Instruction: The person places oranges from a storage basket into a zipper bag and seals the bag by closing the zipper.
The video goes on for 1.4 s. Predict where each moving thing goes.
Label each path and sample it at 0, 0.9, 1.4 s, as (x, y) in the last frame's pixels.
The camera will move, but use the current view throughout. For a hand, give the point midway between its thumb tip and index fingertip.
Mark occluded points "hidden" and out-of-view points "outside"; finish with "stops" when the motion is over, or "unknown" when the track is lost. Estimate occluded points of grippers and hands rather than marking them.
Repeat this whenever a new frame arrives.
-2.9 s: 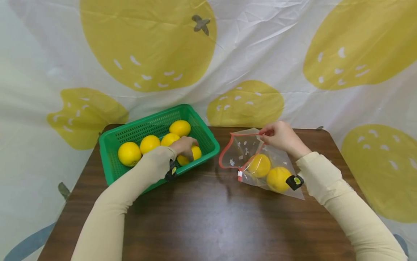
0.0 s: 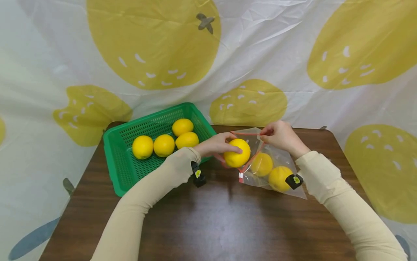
yellow orange: (237, 153) (248, 165) (248, 165)
left hand: (240, 145) (241, 146) (222, 135)

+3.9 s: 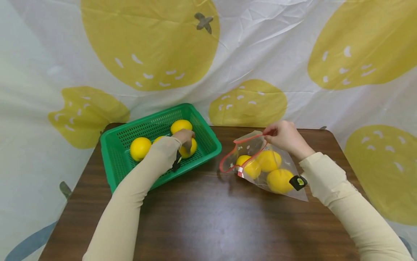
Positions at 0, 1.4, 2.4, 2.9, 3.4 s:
yellow orange: hidden (203, 138) (237, 151) (241, 151) (265, 159)

